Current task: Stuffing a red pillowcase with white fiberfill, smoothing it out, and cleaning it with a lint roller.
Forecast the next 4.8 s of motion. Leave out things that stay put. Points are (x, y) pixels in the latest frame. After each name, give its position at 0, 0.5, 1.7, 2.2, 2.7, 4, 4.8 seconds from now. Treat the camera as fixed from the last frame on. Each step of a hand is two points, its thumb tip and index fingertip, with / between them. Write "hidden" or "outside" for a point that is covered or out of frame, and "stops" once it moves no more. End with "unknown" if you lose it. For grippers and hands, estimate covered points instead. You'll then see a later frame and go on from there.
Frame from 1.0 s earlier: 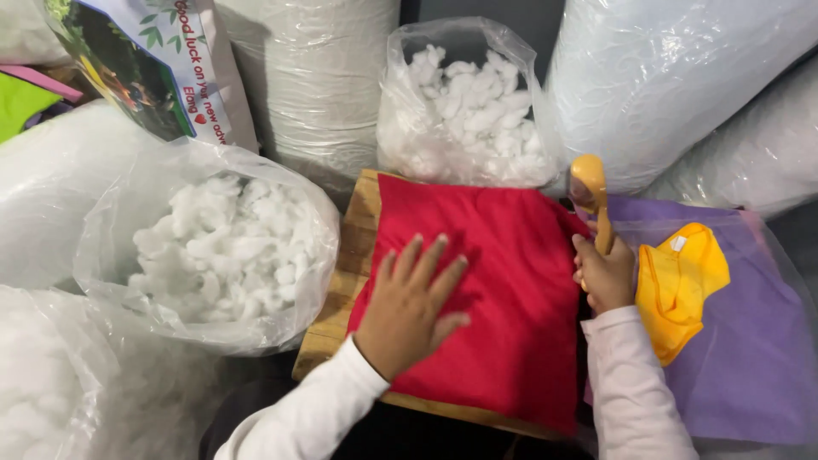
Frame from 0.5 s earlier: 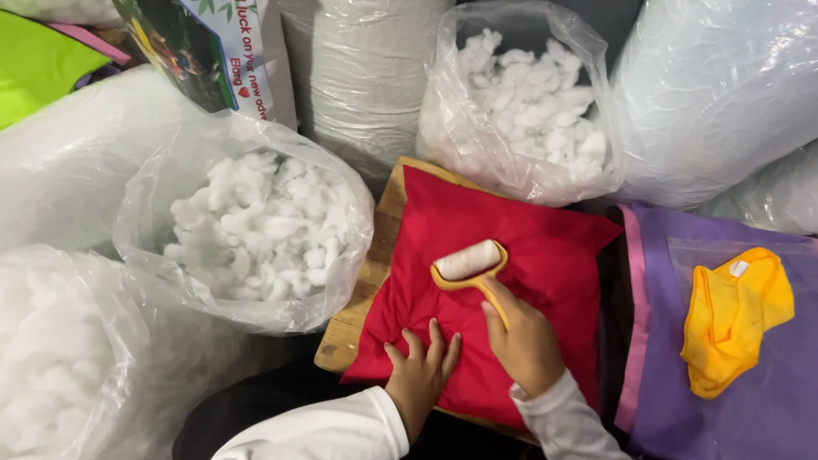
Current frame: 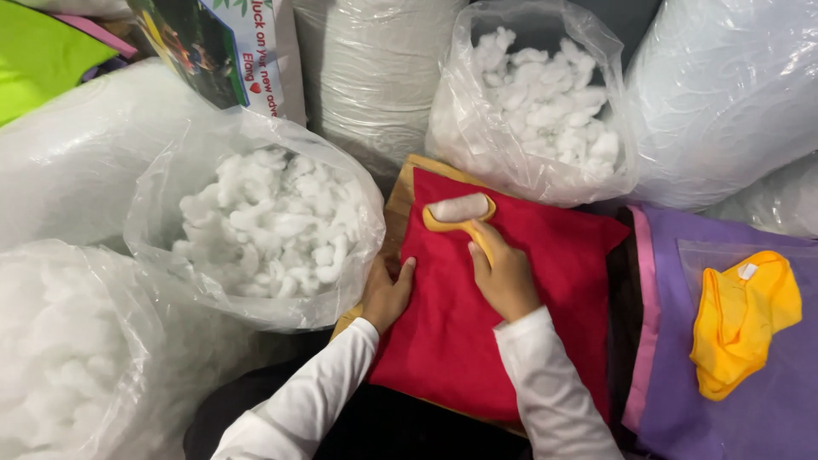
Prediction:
yellow-handled lint roller: (465, 220) (554, 389) (523, 258) (520, 337) (585, 335) (536, 317) (559, 401)
left hand: (414, 260)/(400, 257) (413, 250)/(414, 272) (433, 268)/(414, 246) (407, 268)/(405, 247) (521, 348)/(524, 284) (475, 368)/(473, 273) (481, 355)/(465, 268)
right hand: (475, 246)/(473, 221) (583, 436)/(575, 397) (530, 295)/(534, 263) (532, 381)/(536, 344) (597, 376)/(598, 344) (542, 357)/(548, 324) (583, 452)/(575, 412)

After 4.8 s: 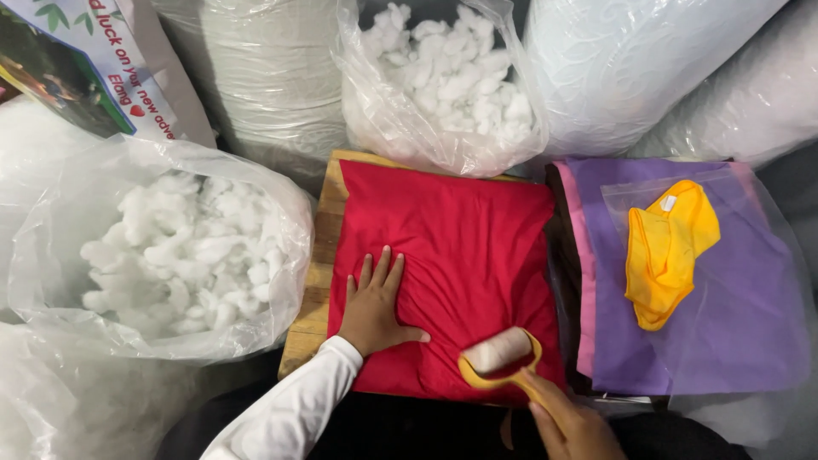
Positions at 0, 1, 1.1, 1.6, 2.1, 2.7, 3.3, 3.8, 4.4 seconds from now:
yellow-handled lint roller: (507, 364) (534, 363) (534, 365) (413, 318) (552, 353) (457, 236) (538, 334) (523, 209) (581, 306)
left hand: (429, 338)/(400, 255) (363, 258)/(352, 278) (365, 257)/(354, 279) (367, 257)/(357, 277) (367, 256)/(361, 270) (362, 257)/(356, 262) (357, 258)/(351, 275) (363, 258)/(354, 268) (356, 258)/(340, 227)
right hand: (535, 407)/(523, 371) (567, 383)/(547, 360) (570, 386)/(550, 363) (448, 339)/(432, 319) (587, 382)/(566, 355) (466, 260)/(466, 236) (565, 370)/(556, 336) (536, 233)/(535, 215) (597, 353)/(599, 315)

